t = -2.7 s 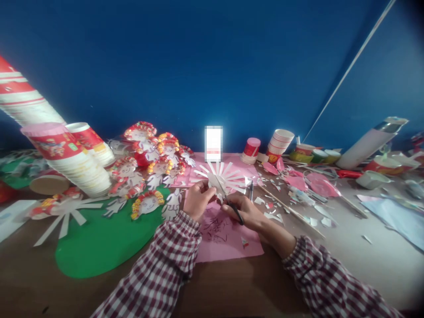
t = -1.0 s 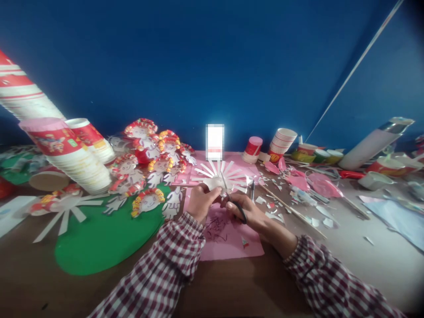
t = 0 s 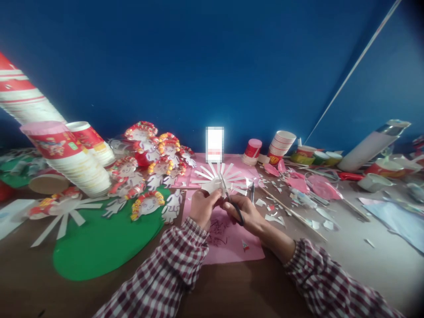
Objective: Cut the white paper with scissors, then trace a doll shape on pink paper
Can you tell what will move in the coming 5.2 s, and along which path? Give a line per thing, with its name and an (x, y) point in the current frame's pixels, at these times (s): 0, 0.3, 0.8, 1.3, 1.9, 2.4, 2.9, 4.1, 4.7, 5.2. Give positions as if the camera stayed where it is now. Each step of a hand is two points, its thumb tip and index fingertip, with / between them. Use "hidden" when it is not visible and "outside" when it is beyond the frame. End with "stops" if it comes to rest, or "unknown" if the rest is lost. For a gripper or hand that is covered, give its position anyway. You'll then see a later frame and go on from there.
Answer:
small white paper piece with red printed back: (212, 187) (211, 187) (212, 190) (212, 189) (221, 190) (221, 191) (223, 197) stops

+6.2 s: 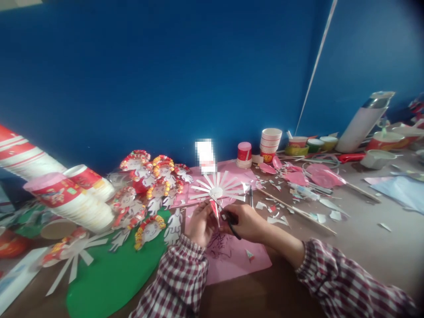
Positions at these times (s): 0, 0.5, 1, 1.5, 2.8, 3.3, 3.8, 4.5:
black-handled scissors: (223, 215) (223, 212) (223, 213) (224, 213) (224, 214) (225, 214) (226, 213) (238, 199)
small white paper piece with red printed back: (216, 212) (218, 210) (218, 211) (219, 211) (219, 211) (219, 211) (221, 212) (227, 219)
left hand: (217, 203)/(214, 205) (219, 205)/(215, 201) (222, 205)/(217, 203) (222, 205)/(217, 203) (221, 204)/(216, 204) (220, 203)/(215, 204) (219, 201)/(218, 203) (225, 207)/(224, 210)
right hand: (222, 228)/(230, 223) (228, 219)/(230, 218) (230, 220)/(231, 219) (226, 219)/(233, 220) (227, 218)/(232, 221) (227, 217)/(231, 221) (226, 217)/(231, 222) (228, 206)/(227, 198)

